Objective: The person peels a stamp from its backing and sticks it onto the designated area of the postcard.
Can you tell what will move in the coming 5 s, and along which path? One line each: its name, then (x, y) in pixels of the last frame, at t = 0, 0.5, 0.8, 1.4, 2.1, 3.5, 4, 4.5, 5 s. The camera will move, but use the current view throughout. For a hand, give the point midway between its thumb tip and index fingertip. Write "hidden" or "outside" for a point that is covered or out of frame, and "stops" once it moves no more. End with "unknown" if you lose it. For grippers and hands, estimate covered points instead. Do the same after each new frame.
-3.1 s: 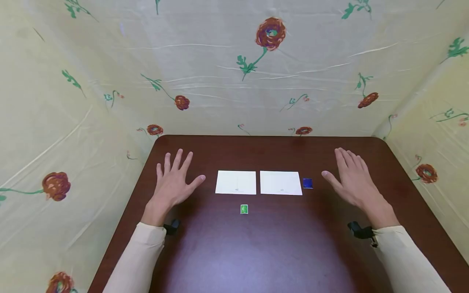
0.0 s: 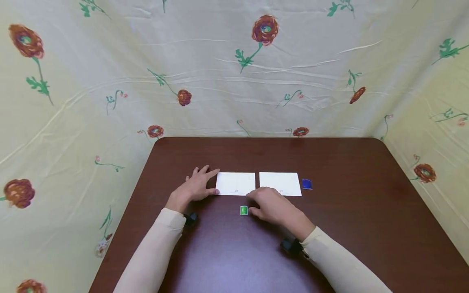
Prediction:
green postage stamp: (244, 210) (244, 210) (243, 210) (244, 211) (246, 206) (240, 190) stops
right hand: (244, 206) (238, 210) (237, 210) (237, 209) (240, 206) (232, 189) stops

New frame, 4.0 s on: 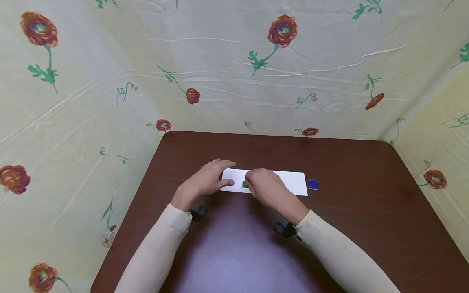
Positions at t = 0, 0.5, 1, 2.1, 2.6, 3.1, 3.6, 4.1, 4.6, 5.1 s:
white stamp backing paper: hidden hidden hidden hidden hidden hidden (254, 187) (251, 204) (253, 207) (255, 206)
left hand: (228, 174) (236, 184) (238, 186) (239, 185) (238, 186) (236, 188) (230, 186) stops
right hand: (243, 184) (243, 184) (244, 185) (242, 187) (242, 187) (242, 187) (251, 187) (248, 202) (250, 207) (252, 202)

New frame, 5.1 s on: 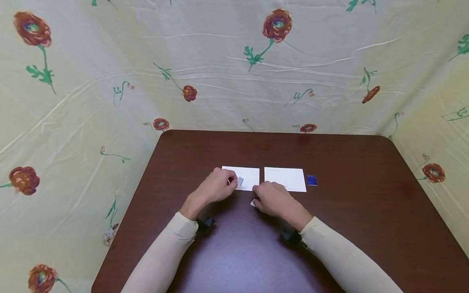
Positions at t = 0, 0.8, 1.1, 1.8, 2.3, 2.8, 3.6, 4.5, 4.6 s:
green postage stamp: (240, 181) (242, 183) (242, 185) (243, 186) (244, 186) (246, 181) (249, 168) (254, 166) (254, 167)
left hand: (229, 182) (232, 184) (233, 186) (235, 186) (236, 186) (236, 182) (240, 167) (243, 164) (243, 165)
right hand: (250, 199) (240, 185) (240, 186) (242, 185) (243, 185) (244, 181) (248, 167) stops

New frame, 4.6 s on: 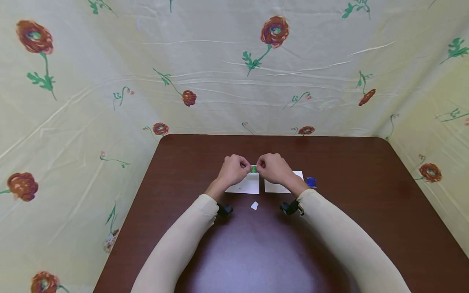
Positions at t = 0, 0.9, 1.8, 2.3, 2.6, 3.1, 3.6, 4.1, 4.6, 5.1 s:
white postcard: (278, 186) (278, 186) (278, 186) (292, 180) (292, 181) stops
right hand: (251, 168) (252, 174) (253, 175) (252, 174) (251, 174) (250, 175) (250, 175) (250, 175) (256, 169) (264, 164)

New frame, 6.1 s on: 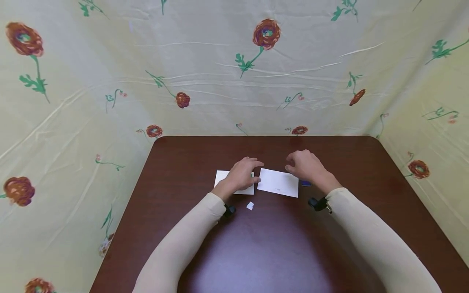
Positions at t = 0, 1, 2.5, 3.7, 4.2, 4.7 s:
blue postage stamp: (306, 183) (305, 181) (305, 180) (288, 177) (283, 176) (279, 175)
right hand: (279, 164) (298, 175) (300, 178) (282, 175) (277, 175) (274, 172)

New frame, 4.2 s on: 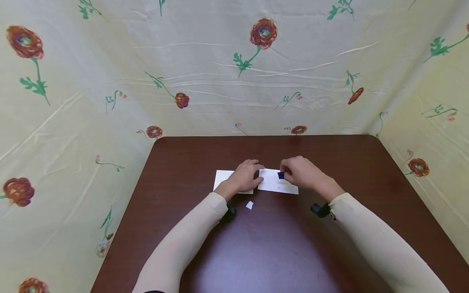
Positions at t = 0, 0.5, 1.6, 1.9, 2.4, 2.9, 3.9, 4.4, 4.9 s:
blue postage stamp: (281, 175) (278, 173) (272, 174) (271, 172) (267, 174) stops
right hand: (276, 174) (273, 171) (267, 174) (264, 176) (262, 175) (261, 173) stops

